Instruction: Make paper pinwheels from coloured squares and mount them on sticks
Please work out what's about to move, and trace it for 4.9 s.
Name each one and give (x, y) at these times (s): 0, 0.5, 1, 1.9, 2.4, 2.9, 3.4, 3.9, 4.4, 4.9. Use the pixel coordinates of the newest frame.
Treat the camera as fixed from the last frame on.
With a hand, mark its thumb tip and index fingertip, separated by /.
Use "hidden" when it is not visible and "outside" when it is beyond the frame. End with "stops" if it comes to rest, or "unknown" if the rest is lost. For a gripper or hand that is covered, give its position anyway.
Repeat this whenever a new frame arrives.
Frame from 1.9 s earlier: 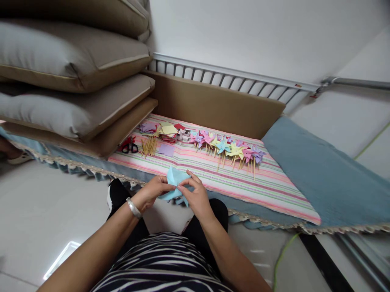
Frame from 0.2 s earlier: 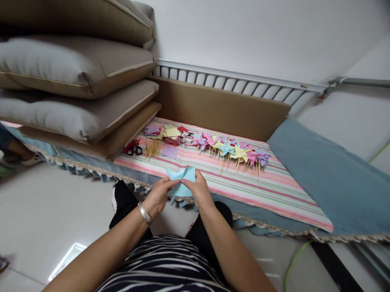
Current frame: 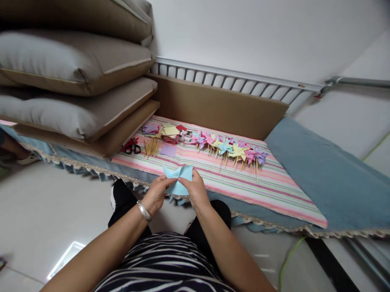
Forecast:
light blue paper pinwheel: (179, 179) (172, 175) (174, 176) (175, 180) (178, 182) (176, 185) (175, 184) (177, 190) (179, 186) (175, 184)
left hand: (178, 180)/(177, 180) (169, 174)/(165, 175) (172, 175)/(169, 176) (175, 180)/(172, 179) (178, 187)/(178, 186) (179, 186)/(176, 187) (179, 184)/(174, 185) (174, 189)/(171, 189) (177, 179)/(175, 172) (177, 181)/(176, 182)
right hand: (178, 178)/(183, 169) (184, 195)/(181, 182) (182, 191)/(178, 186) (182, 190)/(178, 188) (181, 187)/(179, 188) (182, 187)/(180, 187) (181, 185)/(179, 185) (181, 188)/(176, 173) (181, 183)/(183, 170) (177, 181)/(181, 170)

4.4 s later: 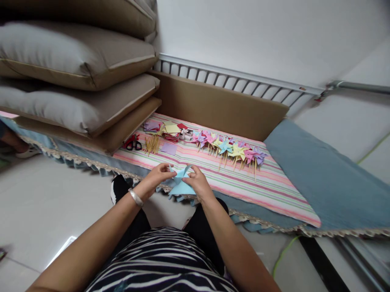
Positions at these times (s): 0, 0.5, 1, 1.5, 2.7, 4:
light blue paper pinwheel: (180, 181) (177, 180) (172, 174) (173, 176) (177, 180) (169, 176)
left hand: (179, 175)/(177, 168) (178, 177)/(177, 177) (172, 172)/(168, 173) (175, 173)/(168, 175) (181, 180)/(178, 181) (171, 173)/(169, 176)
right hand: (182, 179)/(184, 166) (179, 177)/(182, 166) (188, 190)/(182, 184) (185, 186)/(180, 185) (183, 181)/(181, 181) (170, 179)/(173, 173)

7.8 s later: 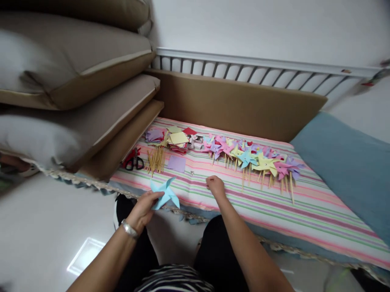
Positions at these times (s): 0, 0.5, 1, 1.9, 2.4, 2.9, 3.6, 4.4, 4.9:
light blue paper pinwheel: (165, 193) (174, 198) (182, 202) (188, 210) (189, 209) (191, 211) (195, 216) (192, 216) (182, 208)
left hand: (166, 193)/(165, 195) (175, 198)/(174, 200) (184, 202)/(182, 200) (194, 214)/(193, 207) (195, 213)/(195, 205) (196, 215)/(195, 207) (202, 220)/(199, 211) (198, 220)/(196, 211) (184, 211)/(184, 204)
right hand: (206, 177)/(207, 176) (208, 187)/(209, 185) (200, 201)/(197, 202) (195, 214)/(194, 212) (196, 214)/(194, 214) (198, 216)/(198, 216) (200, 216)/(202, 216) (197, 214)/(198, 215) (200, 212)/(198, 202)

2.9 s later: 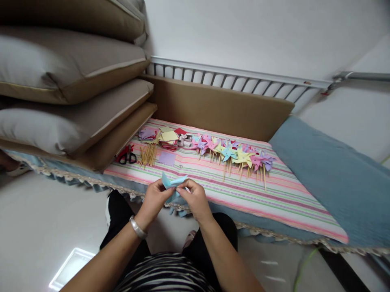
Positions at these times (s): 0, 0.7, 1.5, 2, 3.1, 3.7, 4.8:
light blue paper pinwheel: (174, 185) (176, 188) (173, 188) (166, 184) (164, 187) (149, 190) (131, 189)
left hand: (177, 187)/(177, 183) (180, 189)/(180, 185) (177, 188)/(177, 185) (167, 184)/(169, 182) (164, 186)/(166, 185) (151, 189)/(152, 191) (131, 187)/(134, 188)
right hand: (178, 188)/(179, 189) (181, 188)/(182, 189) (178, 187)/(179, 188) (180, 185)/(180, 180) (171, 193)/(170, 192) (180, 165)/(182, 165) (140, 155)/(143, 155)

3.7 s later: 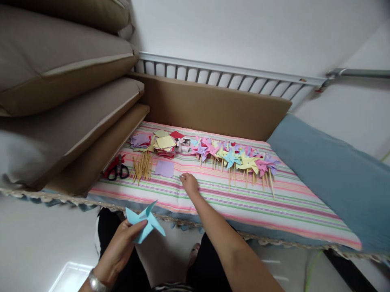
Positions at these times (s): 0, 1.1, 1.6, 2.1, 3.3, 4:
light blue paper pinwheel: (146, 221) (122, 220) (111, 218) (114, 215) outside (167, 285)
wooden stick: hidden hidden hidden hidden (176, 266) (169, 259)
left hand: (148, 220)/(149, 221) (122, 218)/(126, 218) (111, 216)/(117, 215) (115, 213)/(120, 212) (164, 279)/(175, 288) (159, 268)/(168, 276)
right hand: (180, 176)/(182, 175) (133, 168)/(137, 166) (134, 160)/(138, 158) unknown

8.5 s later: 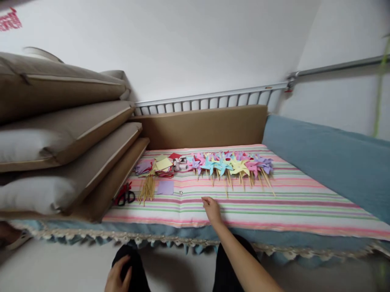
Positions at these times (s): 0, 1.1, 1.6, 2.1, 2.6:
left hand: (132, 266)/(131, 259) (168, 194)/(171, 187) stops
right hand: (201, 198)/(202, 199) (180, 184)/(178, 184) stops

